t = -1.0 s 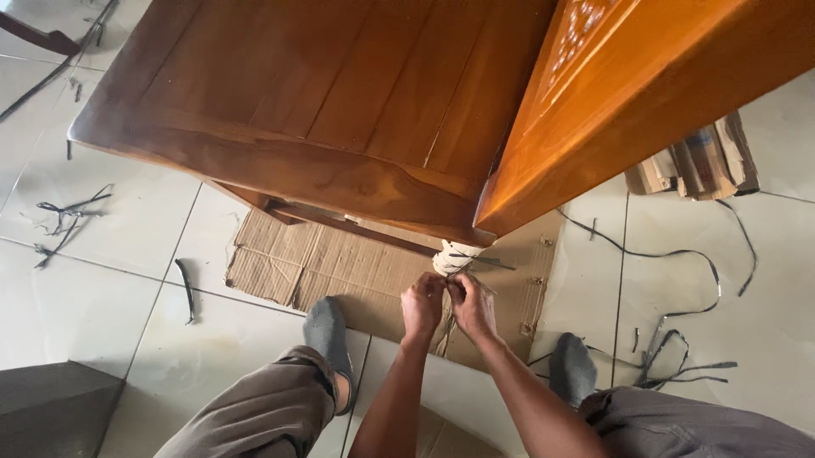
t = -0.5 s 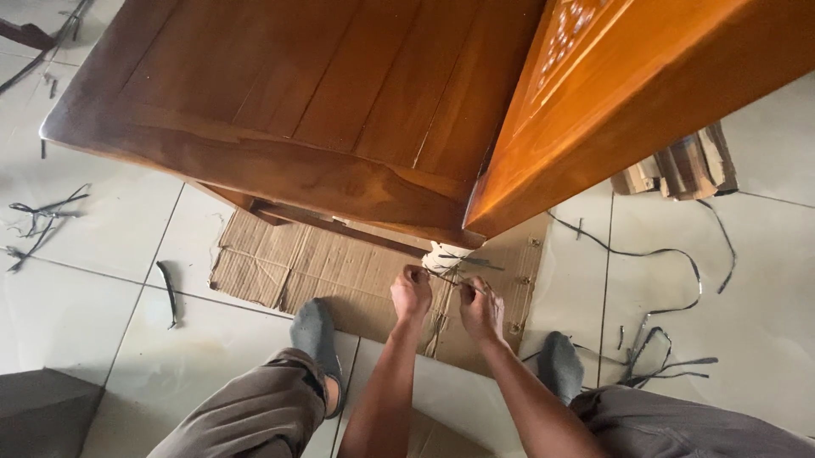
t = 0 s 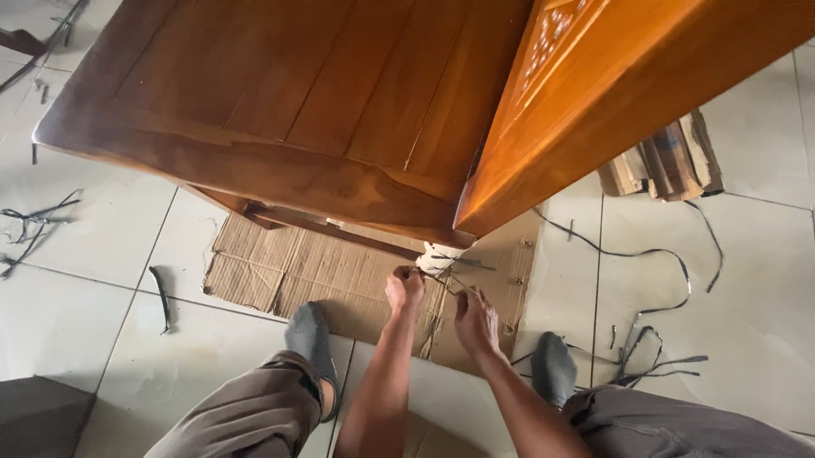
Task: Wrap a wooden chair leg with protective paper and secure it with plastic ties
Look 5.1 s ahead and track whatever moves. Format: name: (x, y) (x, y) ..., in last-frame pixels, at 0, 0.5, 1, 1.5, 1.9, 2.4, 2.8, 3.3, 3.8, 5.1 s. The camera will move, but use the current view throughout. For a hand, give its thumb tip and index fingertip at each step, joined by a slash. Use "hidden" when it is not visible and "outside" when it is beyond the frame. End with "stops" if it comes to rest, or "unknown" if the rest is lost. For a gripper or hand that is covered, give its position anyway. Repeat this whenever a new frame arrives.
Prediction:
wooden chair: (357, 102) (357, 102) (357, 102) (357, 68) (365, 68) (337, 88) (332, 105) (294, 92) stops
black plastic tie: (437, 279) (437, 277) (442, 259) (442, 259) (442, 259) (442, 259) (442, 259) (442, 259) (442, 259) hidden
cardboard strip with blue and red patches: (621, 174) (621, 174) (621, 174) (621, 174) (621, 174) (621, 174) (621, 174) (621, 174) (621, 174) (635, 159)
left hand: (415, 273)/(421, 274) (409, 276)/(412, 277) (254, 239)/(261, 241) (90, 94)/(85, 116) (81, 113)/(96, 122) (80, 222)/(81, 218) (150, 291)/(130, 291) (527, 303)/(534, 291) (606, 299)/(605, 291) (558, 312)/(559, 268)
right hand: (460, 296)/(457, 298) (482, 313)/(482, 309) (492, 261)/(533, 190) (430, 174)/(477, 161) (444, 184)/(475, 170) (476, 160)/(492, 133) (484, 146)/(496, 145) (583, 212)/(591, 174) (703, 269)/(709, 254) (638, 231)/(651, 224)

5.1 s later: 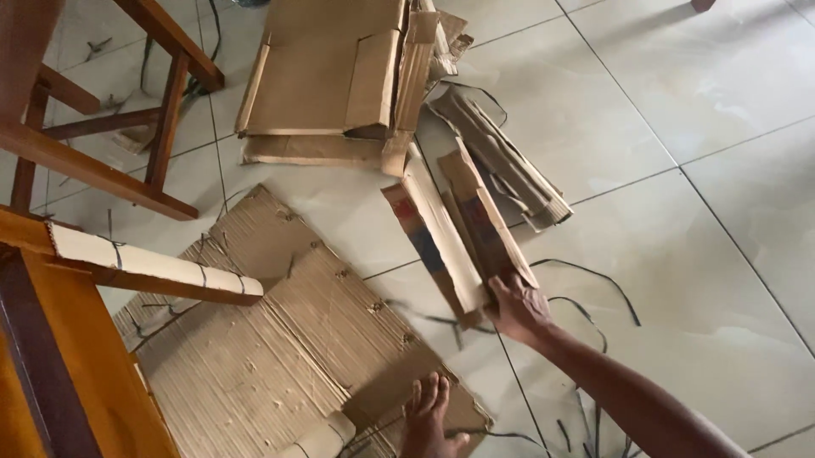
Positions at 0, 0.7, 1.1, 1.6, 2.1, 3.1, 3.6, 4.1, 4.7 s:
cardboard strip with blue and red patches: (427, 248) (413, 280) stops
plain cardboard strip with pale edge: (443, 229) (441, 257) stops
narrow folded cardboard strip: hidden (480, 295) (487, 339) (487, 371) stops
bundle of folded cardboard strips: (506, 159) (506, 159) (506, 159) (506, 159) (506, 159) (497, 164) (478, 209) (441, 259) (432, 248)
ribbed tan cardboard strip: hidden hidden hidden hidden hidden hidden (498, 186) (504, 210) (504, 210)
left hand: (466, 437)/(442, 379) (464, 445)/(443, 394) outside/(450, 416) outside/(451, 416) (468, 454)/(451, 408) (454, 419)/(452, 408) (468, 457)/(454, 409) outside/(458, 416) outside/(456, 420)
right hand: (485, 305)/(494, 288) (517, 362)/(490, 327) (513, 396)/(494, 372) (479, 285)/(489, 271) (506, 243)/(509, 231) (534, 225)/(552, 198) (524, 275)/(524, 270) (483, 312)/(484, 301) (446, 312)/(460, 314)

